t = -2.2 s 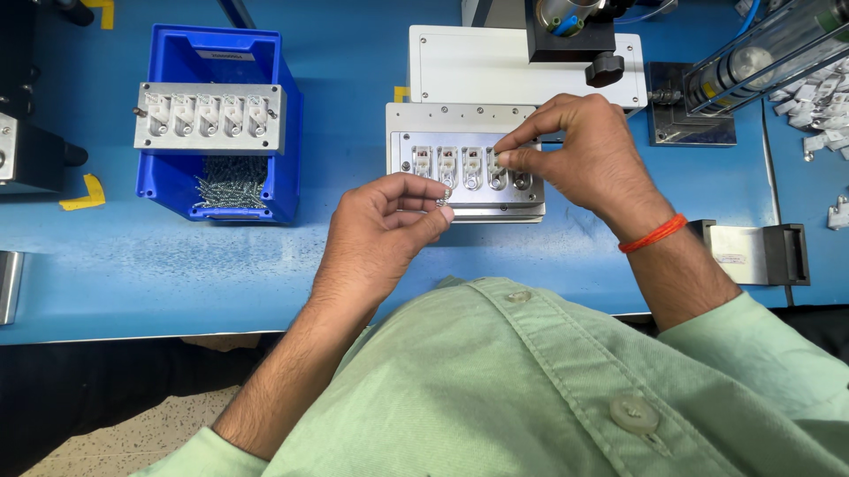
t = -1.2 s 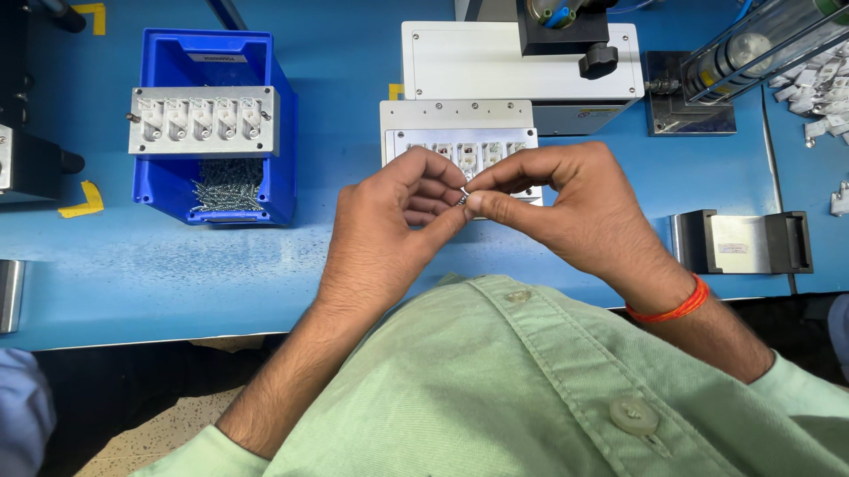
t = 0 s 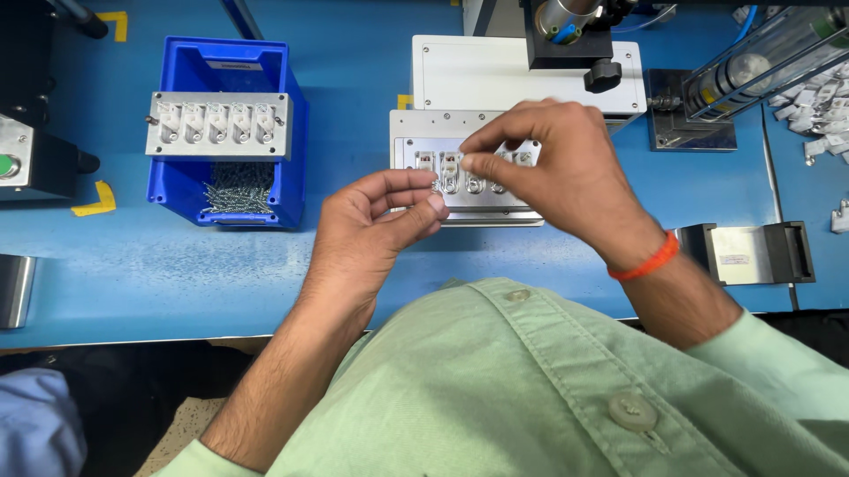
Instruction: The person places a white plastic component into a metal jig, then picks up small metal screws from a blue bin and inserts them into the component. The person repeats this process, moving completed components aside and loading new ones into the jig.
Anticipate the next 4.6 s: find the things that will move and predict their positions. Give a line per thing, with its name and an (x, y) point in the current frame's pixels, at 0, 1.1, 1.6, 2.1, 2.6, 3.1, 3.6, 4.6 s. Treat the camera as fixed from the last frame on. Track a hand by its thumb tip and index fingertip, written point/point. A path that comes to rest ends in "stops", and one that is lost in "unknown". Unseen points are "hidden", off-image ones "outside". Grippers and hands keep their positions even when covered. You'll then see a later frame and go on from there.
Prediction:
metal jig plate with white components: (474, 172) (474, 172) (474, 172) (474, 172) (474, 172) (472, 175) (408, 168) (205, 183)
bunch of small metal screws: (436, 188) (402, 193) (399, 190) (422, 198) (426, 159) hidden hidden hidden
left hand: (441, 205)/(437, 182) (401, 195)/(420, 193) (397, 196)/(416, 197) (416, 195)/(433, 201) (381, 204)/(395, 203) (366, 213)/(382, 211) (356, 225)/(358, 203) (178, 203)/(201, 205)
right hand: (469, 169)/(470, 148) (456, 166)/(459, 158) (453, 172)/(455, 157) (434, 199)/(431, 184) (438, 165)/(439, 156) (466, 222)/(456, 133) (415, 223)/(391, 119) (218, 215)/(193, 153)

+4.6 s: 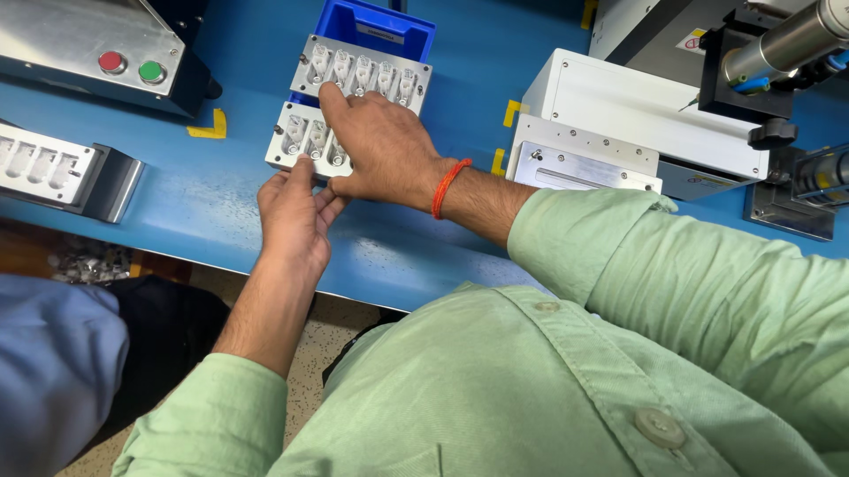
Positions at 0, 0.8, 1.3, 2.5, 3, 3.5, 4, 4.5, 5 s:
metal jig plate with white components: (337, 146) (349, 109) (354, 95) stops
empty five-slot jig plate: (37, 164) (37, 164) (37, 164) (37, 164) (37, 164) (71, 157) (104, 150) (136, 144) (480, 258)
left hand: (302, 157)/(318, 163) (312, 114)/(331, 123) (358, 170)/(345, 160) (363, 168)/(350, 162) (361, 157)/(352, 151) (132, 168)/(113, 165) (141, 155)/(138, 157) (146, 179)/(152, 185) (469, 263)/(468, 255)
right hand: (339, 179)/(340, 116) (387, 194)/(388, 163) (508, 282)/(505, 282) (528, 285)/(539, 300) (527, 285)/(537, 300) (527, 280)/(540, 297) (523, 281)/(537, 299) (506, 278)/(512, 288) (522, 266)/(500, 259)

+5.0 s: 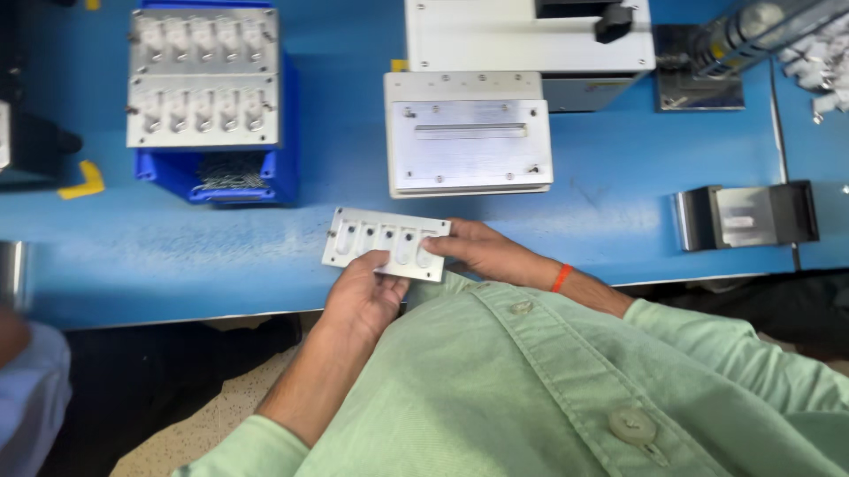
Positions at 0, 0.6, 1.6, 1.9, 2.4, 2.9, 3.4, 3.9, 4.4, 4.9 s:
empty five-slot jig plate: (386, 244) (809, 125) hidden hidden hidden hidden hidden hidden hidden hidden
metal jig plate with white components: hidden (775, 208) (775, 208) (781, 204) (637, 154) (490, 136) (500, 134) stops
left hand: (389, 249)/(391, 240) (390, 241)/(389, 248) (394, 233)/(392, 237) (394, 237)/(392, 242) (388, 192)/(394, 195) (408, 170)/(416, 179) (422, 157)/(427, 171) (410, 201)/(399, 201) (263, 175)/(273, 175) (189, 117)/(224, 130)
right hand: (429, 240)/(415, 236) (807, 175)/(841, 152) (759, 223)/(764, 141) (776, 236)/(768, 173) (636, 206)/(633, 109) (484, 181)/(465, 92) (495, 189)/(494, 93) unknown

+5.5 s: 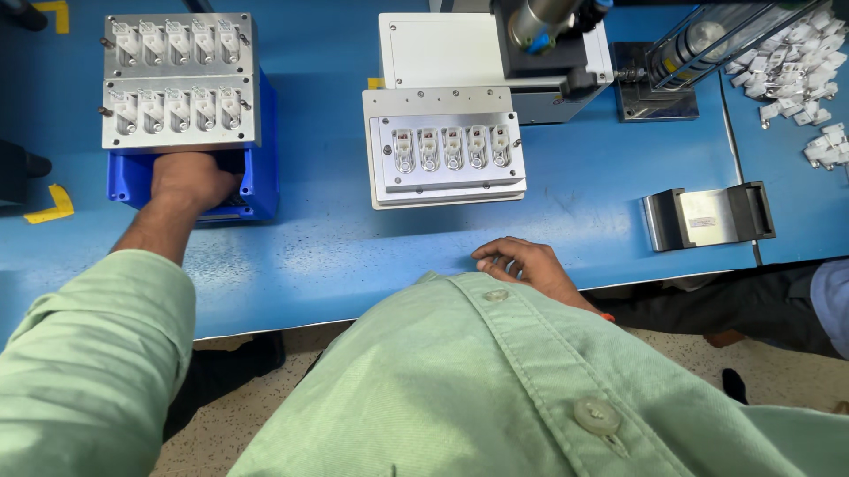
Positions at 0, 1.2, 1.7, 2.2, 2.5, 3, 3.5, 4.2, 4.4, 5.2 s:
bunch of small metal screws: hidden (196, 187) (198, 188) (349, 205) (432, 200) (517, 148) (472, 189) (447, 175) (463, 168) (443, 180)
left hand: (241, 180)/(217, 163) (190, 173)/(198, 169) (188, 172)/(205, 165) (327, 200)/(358, 206) (425, 200)/(448, 224) (514, 137)/(524, 138) (476, 183)/(489, 177) (459, 165)/(474, 164) (474, 158)/(490, 160) (459, 167)/(474, 167)
right hand: (478, 268)/(473, 258) (472, 274)/(461, 258) (464, 272)/(454, 254) (429, 216)/(418, 192) (452, 197)/(445, 178) (570, 134)/(552, 135) (642, 107)/(644, 101) (558, 124)/(557, 114) (596, 106)/(602, 80) (619, 109)/(624, 94)

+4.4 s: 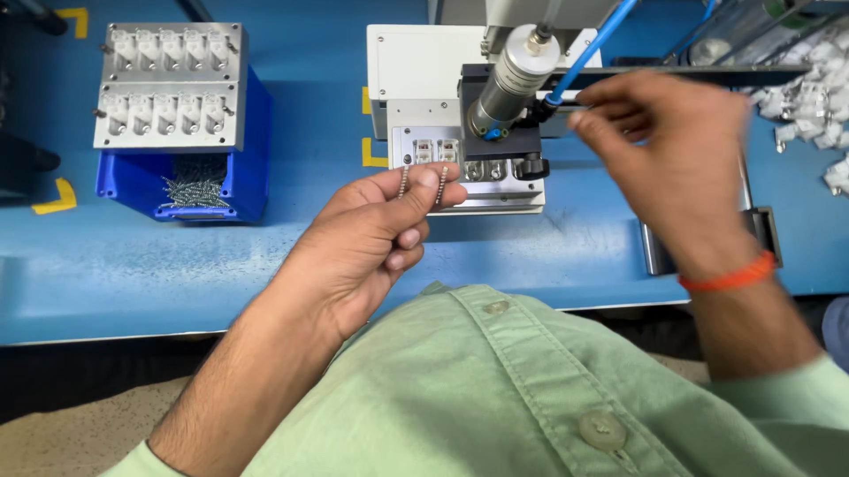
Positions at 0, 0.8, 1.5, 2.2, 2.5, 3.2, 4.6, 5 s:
bunch of small metal screws: (422, 184) (407, 195) (415, 192) (489, 193) (487, 190) (439, 188) (339, 213) (331, 210)
left hand: (429, 174)/(453, 176) (420, 182)/(441, 182) (429, 187)/(450, 196) (520, 206)/(531, 215) (518, 198)/(527, 212) (456, 180)/(477, 191) (349, 204)/(371, 208) (335, 198)/(364, 202)
right hand: (563, 122)/(570, 96) (589, 125)/(594, 110) (554, 141)/(554, 126) (532, 212)/(526, 186) (536, 206)/(538, 185) (555, 144)/(556, 131) (439, 161)/(443, 150) (435, 163)/(438, 150)

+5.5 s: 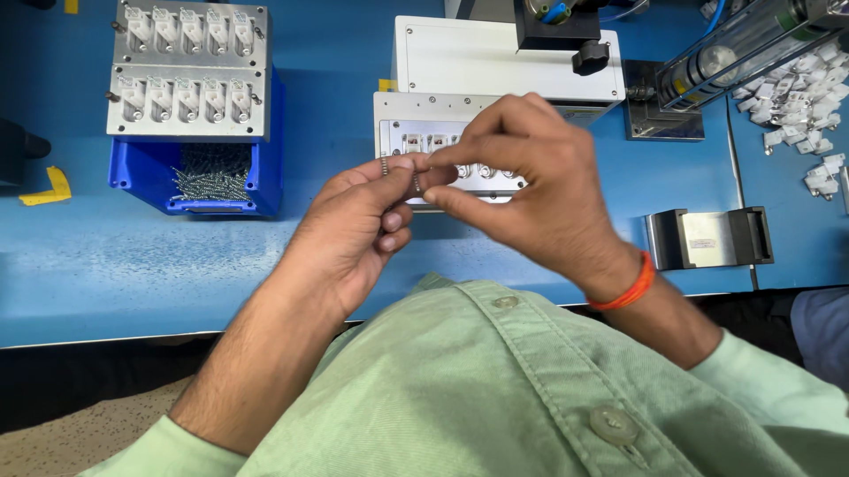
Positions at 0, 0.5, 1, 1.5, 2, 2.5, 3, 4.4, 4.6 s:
metal jig plate with white components: (460, 156) (460, 156) (460, 156) (460, 156) (460, 156) (459, 161) (328, 127) (206, 108) (204, 104)
left hand: (409, 170)/(430, 167) (408, 154)/(441, 168) (403, 179)/(429, 205) (427, 191)/(426, 209) (358, 198)/(370, 210) (360, 206)/(373, 214) (286, 159)/(314, 182) (179, 119)/(196, 142) (175, 114)/(196, 139)
right hand: (436, 192)/(439, 158) (461, 145)/(467, 130) (437, 152)/(444, 138) (423, 179)/(422, 167) (412, 154)/(415, 145) (454, 217)/(444, 119) (345, 186)/(320, 76) (412, 238)/(397, 201) (421, 242)/(406, 206)

